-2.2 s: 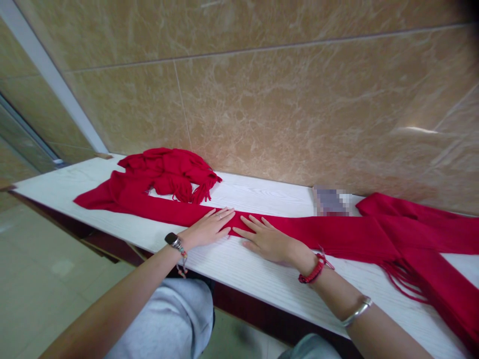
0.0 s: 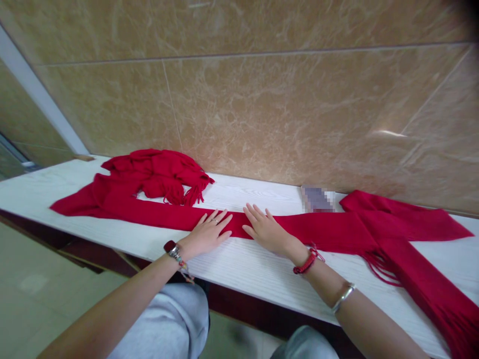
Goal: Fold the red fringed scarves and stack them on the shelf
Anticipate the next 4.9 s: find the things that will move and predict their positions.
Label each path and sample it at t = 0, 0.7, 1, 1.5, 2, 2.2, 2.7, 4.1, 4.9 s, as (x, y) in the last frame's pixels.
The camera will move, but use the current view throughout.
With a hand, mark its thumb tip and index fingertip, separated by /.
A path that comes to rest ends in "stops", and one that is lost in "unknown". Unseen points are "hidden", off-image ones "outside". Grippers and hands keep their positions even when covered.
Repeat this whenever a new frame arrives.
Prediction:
long red fringed scarf: (237, 224) (248, 225) (258, 225) (256, 226) (258, 226) (261, 225) (274, 225) (241, 221) (238, 220)
left hand: (231, 233)/(232, 217) (236, 237)/(238, 220) (252, 240)/(259, 231) (244, 233)/(248, 220) (237, 231)/(239, 215) (242, 229)/(241, 213) (270, 232)/(268, 216) (234, 217)/(232, 216) (234, 214)/(233, 216)
right hand: (242, 229)/(242, 211) (270, 233)/(260, 219) (271, 241)/(259, 228) (259, 240)/(257, 217) (292, 229)/(293, 215) (297, 223)/(297, 207) (306, 219)/(303, 208) (246, 237)/(233, 228) (234, 236)/(233, 237)

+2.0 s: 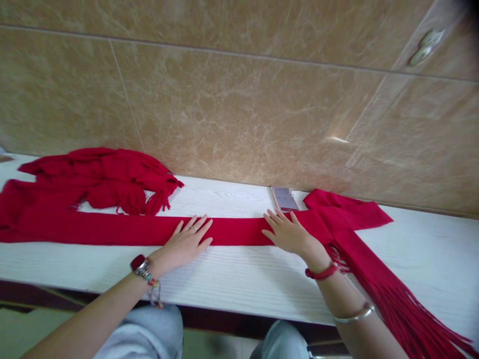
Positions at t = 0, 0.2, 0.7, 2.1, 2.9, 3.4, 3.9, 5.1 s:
long red fringed scarf: (231, 231) (233, 231) (247, 230) (212, 229) (210, 228) (206, 228) (204, 225) (234, 223)
left hand: (209, 240)/(211, 222) (214, 237)/(213, 220) (242, 237)/(240, 220) (205, 225)/(203, 223) (206, 221)/(205, 223) (205, 221)/(204, 223) (206, 217)/(203, 219) (303, 229)/(302, 206)
right hand: (263, 232)/(264, 217) (268, 225)/(268, 209) (276, 220)/(273, 210) (217, 246)/(202, 238) (204, 246)/(203, 248) (204, 243)/(206, 245) (202, 236)/(204, 241) (324, 226)/(312, 218)

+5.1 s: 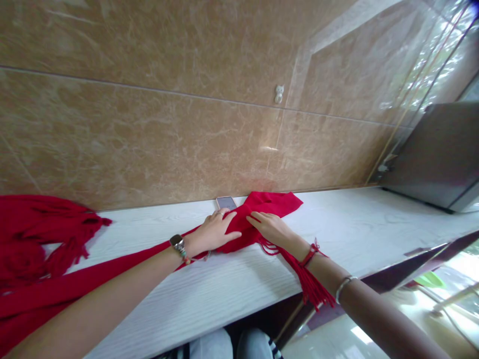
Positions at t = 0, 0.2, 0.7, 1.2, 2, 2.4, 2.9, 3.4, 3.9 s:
long red fringed scarf: (176, 249) (175, 248) (175, 248) (180, 248) (164, 260) (160, 261) (140, 275) (132, 282) (139, 281)
left hand: (240, 233)/(237, 213) (208, 252)/(226, 227) (203, 251)/(228, 233) (235, 246)/(239, 233) (214, 255)/(212, 230) (199, 270)/(199, 246) (104, 288)/(119, 260) (13, 324)/(35, 309) outside

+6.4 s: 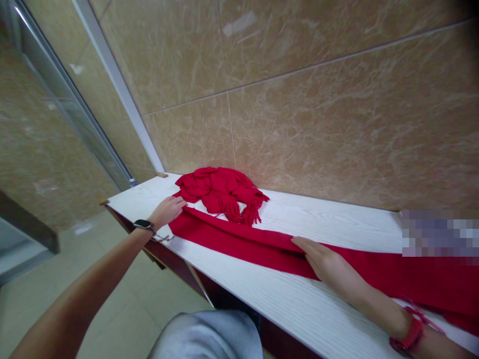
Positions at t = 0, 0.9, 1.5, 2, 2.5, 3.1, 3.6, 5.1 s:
long red fringed scarf: (299, 257) (303, 255) (305, 255) (315, 257) (332, 260) (335, 261) (333, 261) (329, 259)
left hand: (182, 208)/(187, 208) (177, 226)/(182, 226) (277, 260)/(282, 250) (285, 257)/(291, 255) (296, 260)/(304, 259) (295, 261)/(302, 265) (294, 265)/(305, 274) (314, 266)/(319, 251)
right hand: (311, 253)/(292, 241) (311, 265)/(289, 254) (326, 268)/(302, 253) (361, 269)/(326, 250) (402, 284)/(379, 279) (414, 287)/(409, 297) (417, 289)/(409, 299) (344, 286)/(331, 254)

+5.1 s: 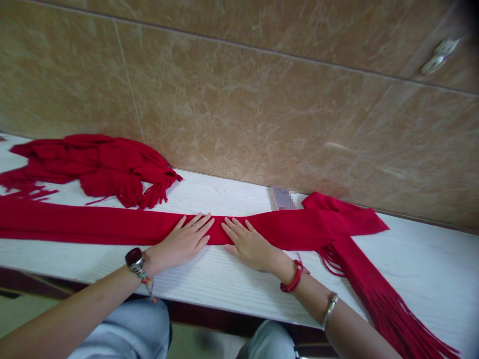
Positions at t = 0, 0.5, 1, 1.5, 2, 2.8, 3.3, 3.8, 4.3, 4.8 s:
long red fringed scarf: (219, 229) (222, 229) (217, 229) (226, 227) (226, 226) (224, 228) (225, 227) (224, 228) (210, 231) (201, 231)
left hand: (206, 238)/(214, 225) (208, 237)/(214, 223) (234, 244)/(237, 225) (264, 234)/(270, 222) (266, 222)/(271, 224) (266, 230)/(286, 221) (258, 233)/(283, 224) (279, 248)/(287, 227) (208, 251)/(216, 230) (165, 239)/(181, 232)
right hand: (223, 247)/(221, 225) (279, 224)/(272, 218) (294, 212)/(289, 201) (315, 233)/(297, 223) (315, 228)/(300, 221) (301, 224)/(295, 209) (298, 225)/(291, 214) (299, 227)/(289, 217) (235, 222)/(230, 208) (215, 247)/(209, 225)

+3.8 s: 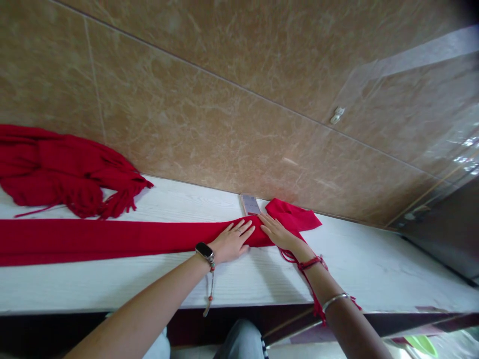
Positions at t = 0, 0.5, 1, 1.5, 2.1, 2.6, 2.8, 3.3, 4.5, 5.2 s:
long red fringed scarf: (198, 235) (186, 238) (176, 239) (168, 241) (165, 241) (169, 241) (176, 241) (190, 238) (167, 248) (167, 247)
left hand: (249, 247)/(255, 229) (184, 259)/(192, 236) (135, 251)/(153, 243) (105, 262)/(147, 244) (144, 259)/(160, 241) (153, 255)/(166, 237) (154, 255)/(167, 238) (169, 250)/(167, 236) outside outside
right hand: (264, 229)/(256, 221) (210, 228)/(206, 214) (191, 253)/(184, 233) (195, 248)/(177, 243) (179, 265)/(166, 248) (175, 255)/(175, 233) (185, 253)/(188, 231) (254, 237)/(254, 223) (135, 262)/(136, 239) (133, 263)/(135, 241)

